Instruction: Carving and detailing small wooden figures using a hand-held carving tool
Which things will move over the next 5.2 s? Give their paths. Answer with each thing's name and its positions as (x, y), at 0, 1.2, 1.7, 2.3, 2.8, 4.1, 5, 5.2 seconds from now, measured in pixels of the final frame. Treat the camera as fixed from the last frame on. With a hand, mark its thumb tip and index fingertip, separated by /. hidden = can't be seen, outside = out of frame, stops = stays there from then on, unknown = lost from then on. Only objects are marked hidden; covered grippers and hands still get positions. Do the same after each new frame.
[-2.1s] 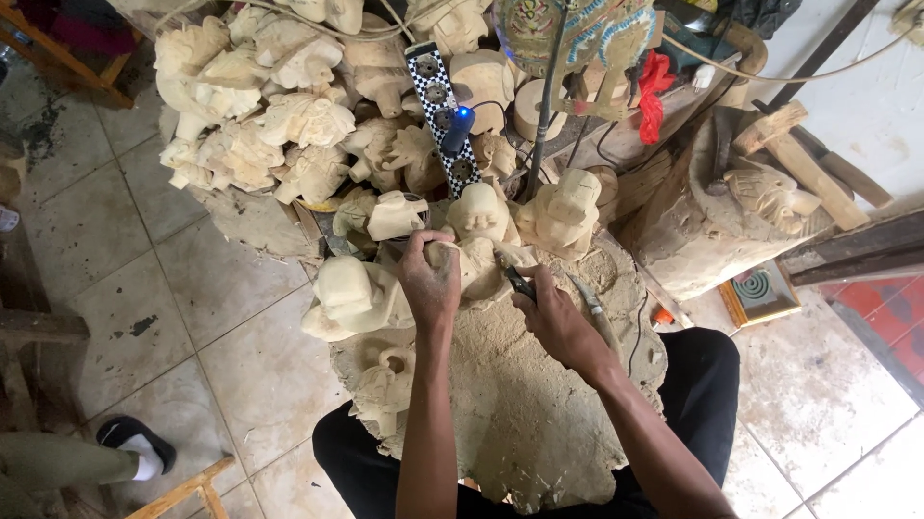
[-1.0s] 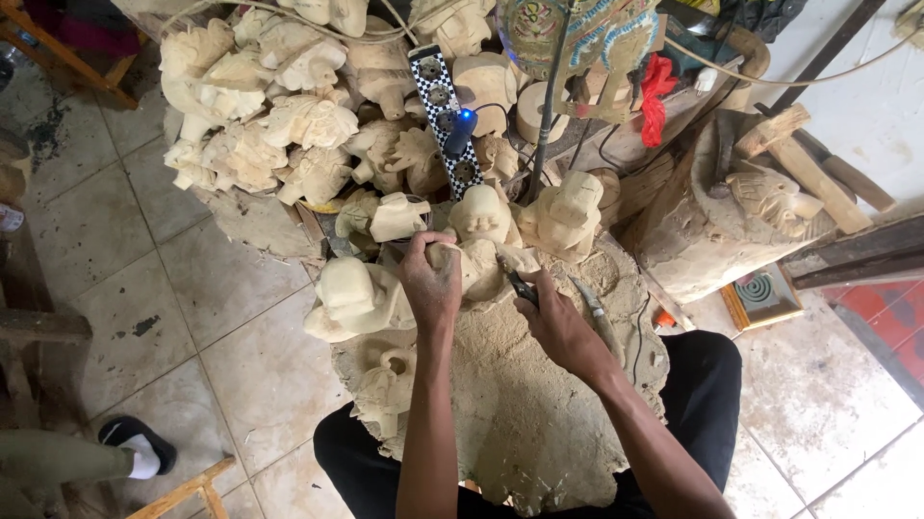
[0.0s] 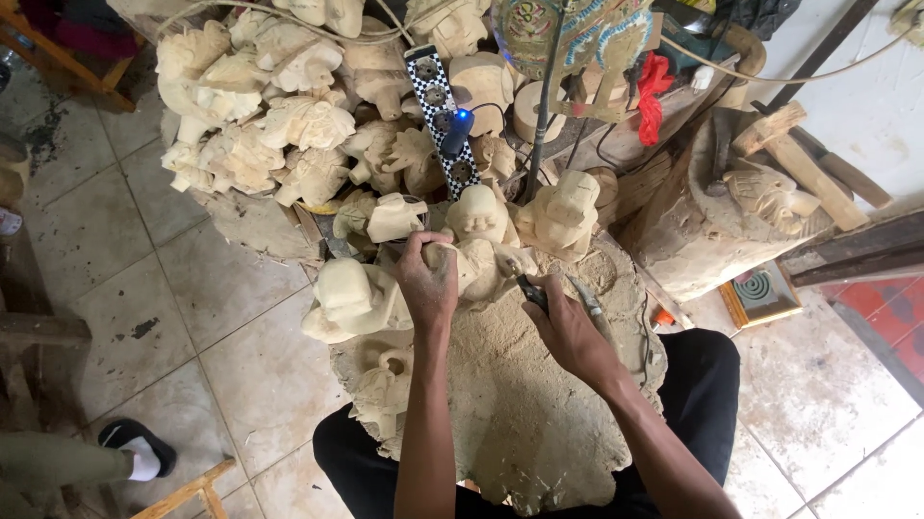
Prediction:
pale carved wooden figure: (475, 270) (475, 281) (482, 280) (486, 278) (488, 278) (488, 283) (478, 305) (474, 308)
black electric rotary carving tool: (534, 294) (586, 276) (598, 281) (574, 277) (555, 295) (605, 296) stops
small piece of sandpaper: hidden (528, 269) (528, 269) (528, 269) (528, 269) (548, 262) (518, 285) (510, 292)
left hand: (444, 247)/(447, 240) (451, 263)/(451, 257) (475, 255)/(472, 247) (496, 252)/(485, 236) (494, 252)/(484, 236) (497, 274)/(490, 258) (454, 296)/(455, 278) (464, 287)/(442, 260)
right hand: (527, 311)/(529, 292) (552, 289)/(556, 263) (572, 323)/(554, 267) (565, 319)/(543, 262) (553, 315)/(538, 281) (549, 260)/(541, 259) (517, 281)/(501, 265) (506, 302)/(494, 286)

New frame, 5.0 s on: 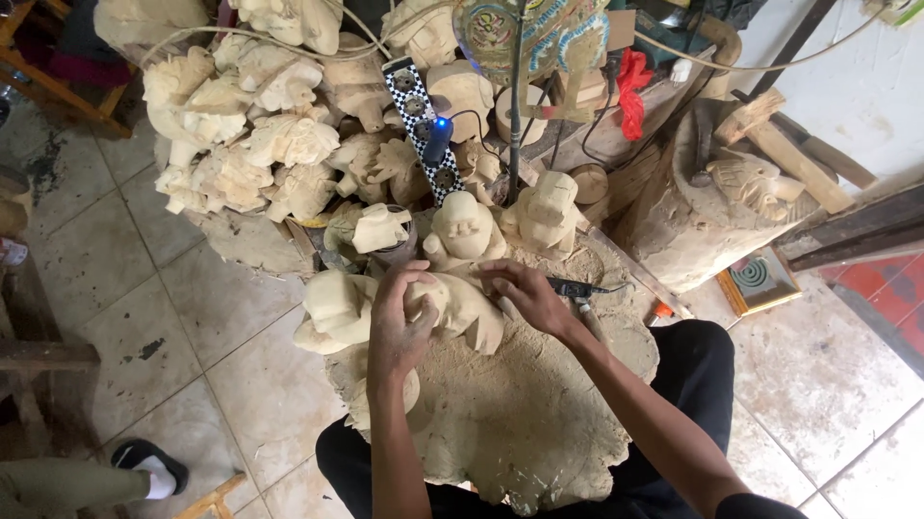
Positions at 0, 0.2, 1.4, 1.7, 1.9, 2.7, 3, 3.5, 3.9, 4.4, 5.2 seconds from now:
small piece of sandpaper: (494, 285) (487, 292) (465, 285) (479, 276) (483, 275) (476, 279) (460, 290) (473, 274) (455, 293) (478, 274) (468, 271)
left hand: (432, 299)/(433, 281) (443, 290)/(420, 265) (449, 275)/(441, 272) (447, 276)/(444, 269) (442, 279)/(440, 272) (436, 278)/(433, 272) (440, 275)/(436, 269) (444, 277)/(440, 269) (435, 280)/(431, 270) (437, 277)/(433, 270) (431, 273)/(428, 268)
right hand: (496, 281)/(480, 266) (487, 302)/(475, 287) (472, 314)/(462, 298) (483, 294)/(481, 298) (481, 289)/(478, 294) (476, 299)/(473, 302) (477, 310)/(467, 305) (480, 292)/(468, 292) (473, 310)/(461, 306) (474, 315)/(460, 309) (471, 320)/(455, 311)

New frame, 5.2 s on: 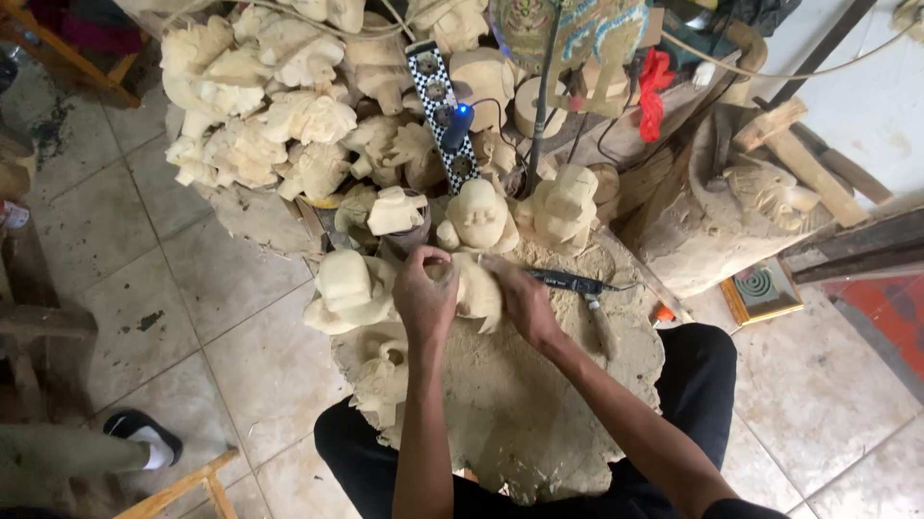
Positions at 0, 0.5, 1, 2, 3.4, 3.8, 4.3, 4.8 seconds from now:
small piece of sandpaper: (489, 264) (485, 284) (488, 276) (497, 270) (486, 278) (501, 260) (502, 260) (499, 275)
left hand: (450, 264)/(448, 259) (459, 276)/(452, 264) (471, 293)/(459, 264) (480, 305)/(460, 261) (484, 305)/(462, 264) stops
right hand: (486, 314)/(471, 304) (502, 303)/(484, 292) (485, 296)/(476, 277) (487, 309)/(470, 288) (506, 302)/(488, 277) (512, 281)/(499, 262) (511, 282)/(493, 269) (503, 287)/(488, 270)

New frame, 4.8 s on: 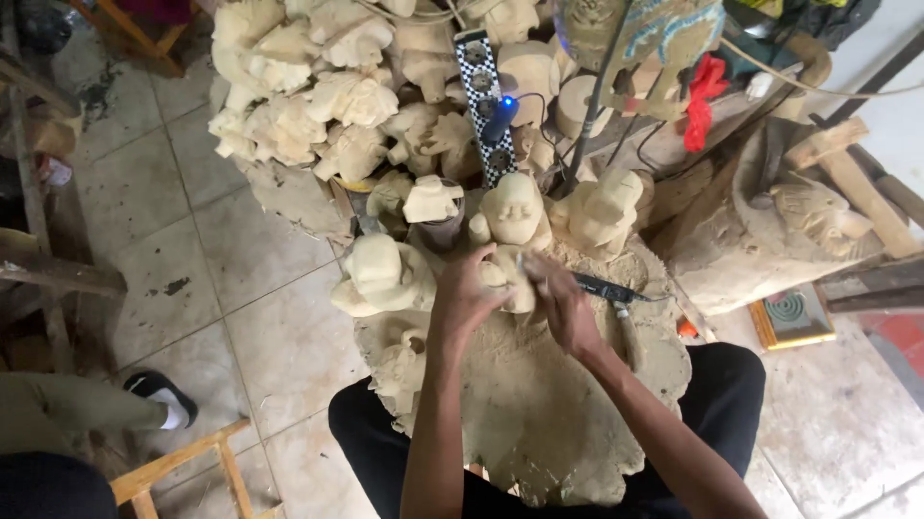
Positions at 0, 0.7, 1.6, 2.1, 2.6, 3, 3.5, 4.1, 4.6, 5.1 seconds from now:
small piece of sandpaper: (531, 267) (536, 260) (523, 258) (515, 268) (529, 259) (509, 264) (520, 268) (519, 264) (527, 264) (536, 255)
right hand: (534, 279)/(520, 261) (535, 282)/(524, 258) (535, 282)/(521, 262) (538, 281)/(528, 267) (529, 273)/(517, 263) (516, 288)/(510, 278) (531, 281)/(522, 271) (525, 296)/(515, 280) (528, 281)/(516, 272) (532, 265)/(527, 275)

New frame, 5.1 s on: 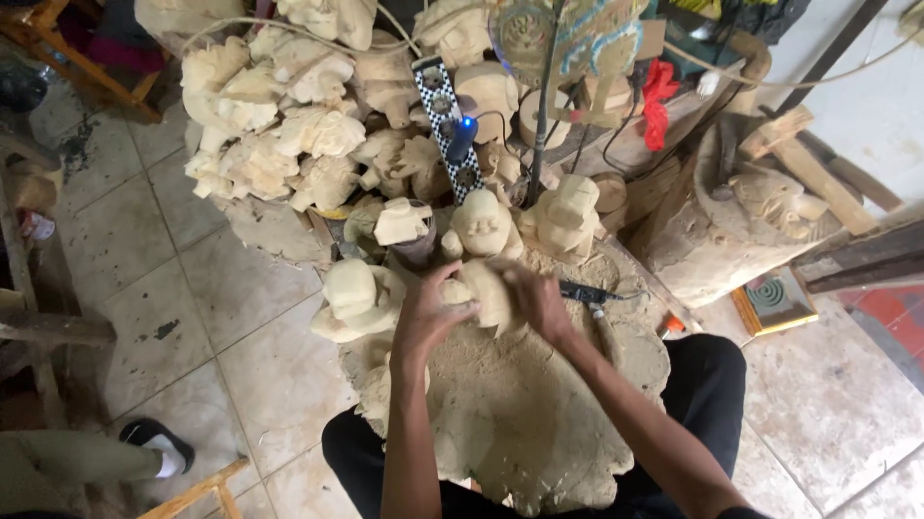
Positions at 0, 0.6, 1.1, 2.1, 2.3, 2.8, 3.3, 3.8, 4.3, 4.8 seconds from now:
small piece of sandpaper: (500, 267) (476, 268) (502, 266) (493, 286) (493, 278) (491, 284) (493, 267) (492, 271) (479, 284) (502, 273)
left hand: (484, 306)/(465, 266) (482, 309)/(462, 265) (479, 309)/(459, 264) (482, 287)/(468, 265) (465, 276)/(467, 259) (452, 266)/(456, 258) (445, 261)/(450, 252) stops
right hand: (495, 277)/(493, 287) (480, 284)/(476, 296) (505, 274)/(503, 275) (500, 305)/(490, 286) (506, 302)/(493, 284) (500, 305)/(484, 288) (508, 287)/(494, 270) (507, 297)/(496, 280) (496, 304)/(478, 287) (509, 296)/(494, 281)

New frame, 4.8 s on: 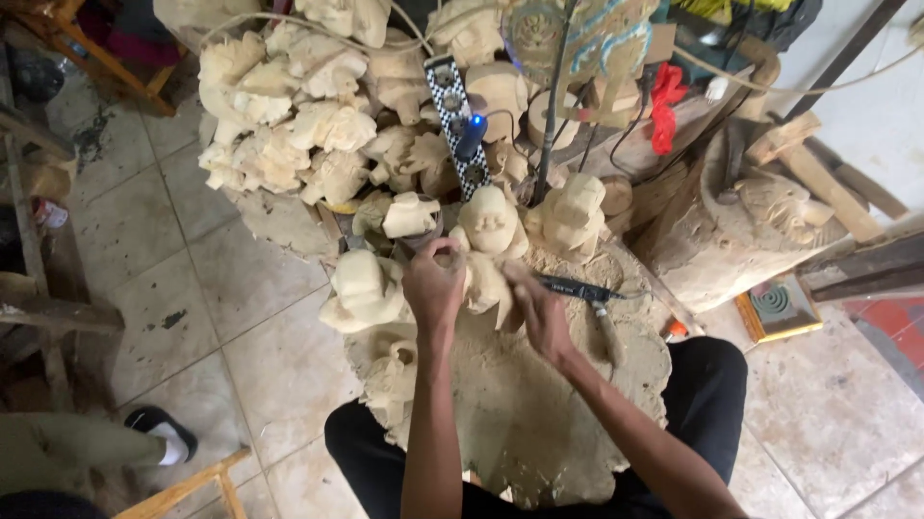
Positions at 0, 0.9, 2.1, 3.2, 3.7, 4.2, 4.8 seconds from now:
small piece of sandpaper: (510, 270) (502, 270) (486, 276) (493, 270) (502, 265) (505, 261) (492, 254)
right hand: (516, 292)/(502, 277) (507, 291)/(494, 284) (502, 288)/(488, 287) (512, 288)/(493, 276) (503, 282)/(499, 301) (511, 276)/(496, 263) (505, 272)/(492, 268)

